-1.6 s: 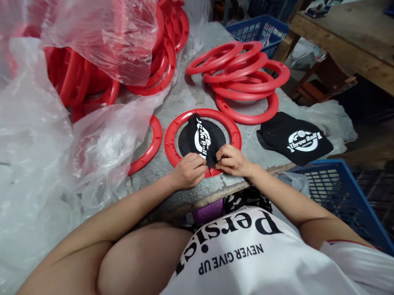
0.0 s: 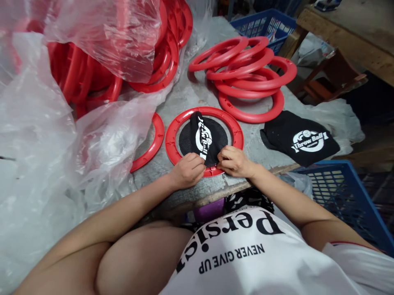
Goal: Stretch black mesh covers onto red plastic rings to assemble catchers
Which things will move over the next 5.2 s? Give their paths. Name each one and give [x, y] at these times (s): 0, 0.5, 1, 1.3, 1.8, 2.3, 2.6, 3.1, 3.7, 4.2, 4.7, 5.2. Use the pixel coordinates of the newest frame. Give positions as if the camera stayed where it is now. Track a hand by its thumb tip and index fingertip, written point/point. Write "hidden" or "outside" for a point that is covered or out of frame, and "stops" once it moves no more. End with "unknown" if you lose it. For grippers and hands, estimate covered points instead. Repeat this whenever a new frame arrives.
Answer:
red plastic ring: [204, 141] [204, 141] [204, 140] [205, 143] [205, 145] [205, 144] [205, 144] [208, 154] [210, 163] stops
black mesh cover with white logo: [203, 139] [203, 140] [203, 137] [206, 142] [204, 141] [204, 141] [203, 141] [207, 152] [212, 159] [211, 159] stops
left hand: [204, 169]/[204, 172] [204, 170]/[202, 174] [191, 156]/[191, 156] [199, 162]/[198, 164] [198, 159]/[200, 158] [199, 161]/[202, 159] [204, 160]/[205, 162] [213, 176]/[211, 178] [206, 137]/[211, 132] [211, 135]/[211, 133] [210, 129]/[211, 129] [207, 124]/[207, 127]
right hand: [218, 165]/[223, 169] [217, 166]/[222, 169] [223, 157]/[222, 160] [235, 142]/[230, 144] [210, 161]/[209, 163] [209, 160]/[209, 163] [211, 158]/[209, 160] [220, 132]/[218, 130] [220, 133]/[219, 136] [216, 132]/[217, 130] [214, 129]/[217, 130] [214, 125]/[216, 127]

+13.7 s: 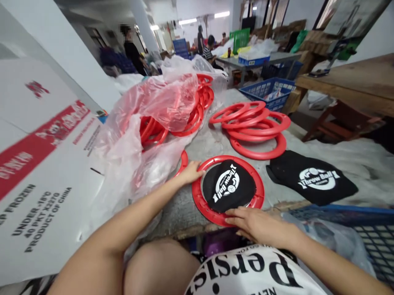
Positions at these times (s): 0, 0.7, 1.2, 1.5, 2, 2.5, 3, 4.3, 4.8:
red plastic ring: [228, 190] [222, 193] [220, 195] [218, 194] [219, 194] [219, 194] [219, 195] [220, 192] [219, 177]
black mesh cover with white logo: [228, 185] [223, 190] [219, 191] [218, 190] [218, 189] [218, 190] [218, 190] [219, 187] [218, 174]
left hand: [204, 172]/[203, 165] [200, 178]/[209, 172] [207, 168]/[210, 167] [210, 169]/[210, 168] [208, 166]/[208, 166] [207, 165]/[208, 166] [206, 163]/[207, 165] [207, 160]/[207, 163] [204, 161]/[207, 160]
right hand: [238, 233]/[224, 224] [213, 170]/[212, 167] [214, 164]/[214, 165] [213, 163]/[214, 165] [213, 162]/[211, 163] [211, 162]/[212, 163] [212, 161]/[213, 163] [213, 159]/[211, 160] [226, 191]/[224, 189]

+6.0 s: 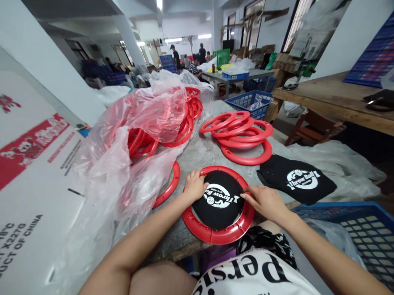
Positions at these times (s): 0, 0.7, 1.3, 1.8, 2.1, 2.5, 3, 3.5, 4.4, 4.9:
left hand: [207, 183]/[205, 178] [210, 177]/[210, 172] [211, 175]/[210, 172] [210, 175]/[210, 174] [208, 172]/[207, 172] [213, 171]/[212, 173] [213, 169]/[213, 171] [212, 169]/[213, 171] stops
right hand: [242, 195]/[246, 195] [245, 192]/[246, 195] [232, 175]/[234, 177] [215, 162]/[217, 164] [215, 163]/[216, 165] [215, 164]/[216, 166] [218, 169]/[219, 170] stops

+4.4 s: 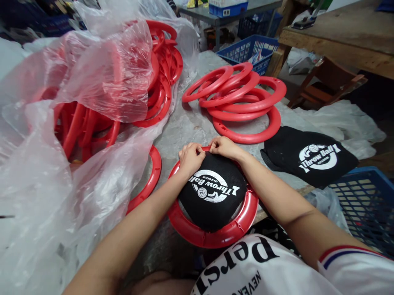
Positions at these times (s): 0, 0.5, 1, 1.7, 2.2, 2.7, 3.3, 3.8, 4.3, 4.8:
red plastic ring: [213, 196] [213, 196] [213, 196] [213, 196] [213, 196] [213, 196] [221, 197] stops
black mesh cover with white logo: [212, 189] [212, 189] [212, 189] [211, 189] [212, 189] [211, 190] [219, 190] stops
left hand: [202, 152]/[202, 155] [199, 151]/[200, 154] [204, 155]/[203, 157] [196, 154]/[197, 156] [196, 154]/[197, 156] [198, 155]/[197, 157] [197, 159]/[203, 158] [206, 154]/[207, 157] [203, 154]/[205, 156] [193, 154]/[197, 152]
right hand: [212, 152]/[213, 153] [211, 152]/[213, 153] [208, 150]/[203, 149] [203, 152]/[204, 154] [204, 150]/[205, 153] [207, 151]/[205, 154] [218, 156]/[219, 155] [211, 153]/[211, 155] [211, 152]/[211, 154] [213, 152]/[209, 151]

